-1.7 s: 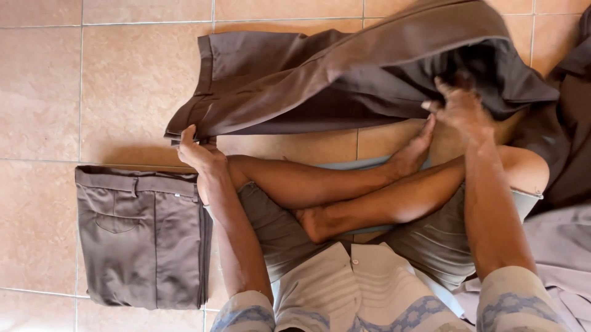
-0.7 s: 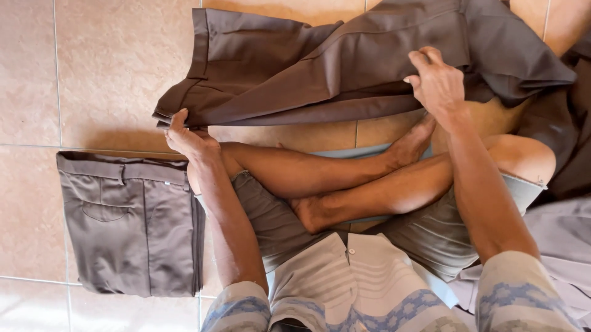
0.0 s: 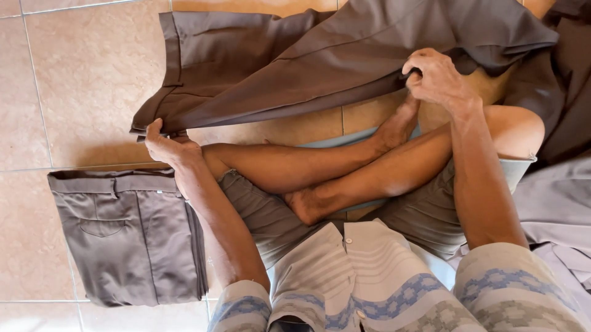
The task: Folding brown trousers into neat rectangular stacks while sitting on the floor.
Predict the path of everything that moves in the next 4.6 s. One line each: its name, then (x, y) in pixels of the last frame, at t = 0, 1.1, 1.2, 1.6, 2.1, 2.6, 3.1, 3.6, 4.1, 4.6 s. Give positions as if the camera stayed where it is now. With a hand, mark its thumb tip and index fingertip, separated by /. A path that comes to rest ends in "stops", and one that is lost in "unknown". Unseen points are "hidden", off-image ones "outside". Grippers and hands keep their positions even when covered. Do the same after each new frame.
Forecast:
brown trousers: (332, 63) (325, 59) (327, 61) (349, 50) (360, 41) (285, 64) (275, 64) (267, 65) (280, 64) (290, 65)
left hand: (154, 127)/(158, 124) (157, 118)/(159, 120) (160, 113)/(159, 125) (338, 72)/(317, 49) (321, 55)/(331, 32) (163, 81)/(164, 68) (159, 107)/(156, 97) (173, 107)/(168, 92) (155, 70)/(152, 54) (220, 120)/(223, 113)
right hand: (415, 79)/(406, 72) (437, 43)/(432, 35) (431, 42)/(425, 36) (424, 37)/(420, 30) (403, 47)/(412, 30) (416, 59)/(406, 46) (367, 99)/(371, 85) (452, 45)/(445, 25) (496, 18)/outside (461, 79)/(458, 75)

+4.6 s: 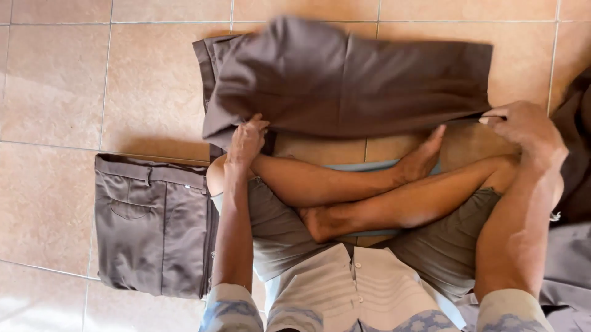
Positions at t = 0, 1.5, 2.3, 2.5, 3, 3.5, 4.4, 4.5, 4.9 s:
brown trousers: (332, 85) (332, 78) (331, 79) (327, 80) (329, 81) (312, 78) (315, 80) stops
left hand: (261, 124)/(265, 117) (264, 129)/(265, 123) (265, 130)/(265, 125) (264, 128)/(265, 122) (262, 125)/(262, 121) (264, 123)/(265, 118) (294, 131)/(297, 128) (295, 135)/(299, 124) (304, 134)/(309, 114)
right hand: (494, 122)/(492, 118) (478, 117)/(480, 113) (478, 107)/(486, 106) (480, 92)/(488, 91) (471, 103)/(496, 99) (455, 94)/(468, 96) (462, 99)/(472, 99) (455, 92)/(470, 93) (449, 86)/(461, 77)

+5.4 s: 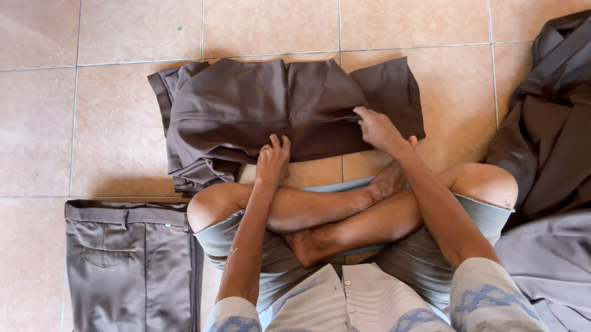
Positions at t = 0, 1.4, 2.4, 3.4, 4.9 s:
brown trousers: (284, 111) (260, 117) (273, 115) stops
left hand: (281, 166)/(282, 136) (238, 144)/(241, 131) (272, 152)/(241, 132) (270, 146)/(239, 128) (270, 141)/(252, 126)
right hand: (362, 124)/(354, 112) (421, 106)/(423, 98) (391, 114)/(404, 107) (379, 131)/(403, 147) (399, 128)/(415, 115)

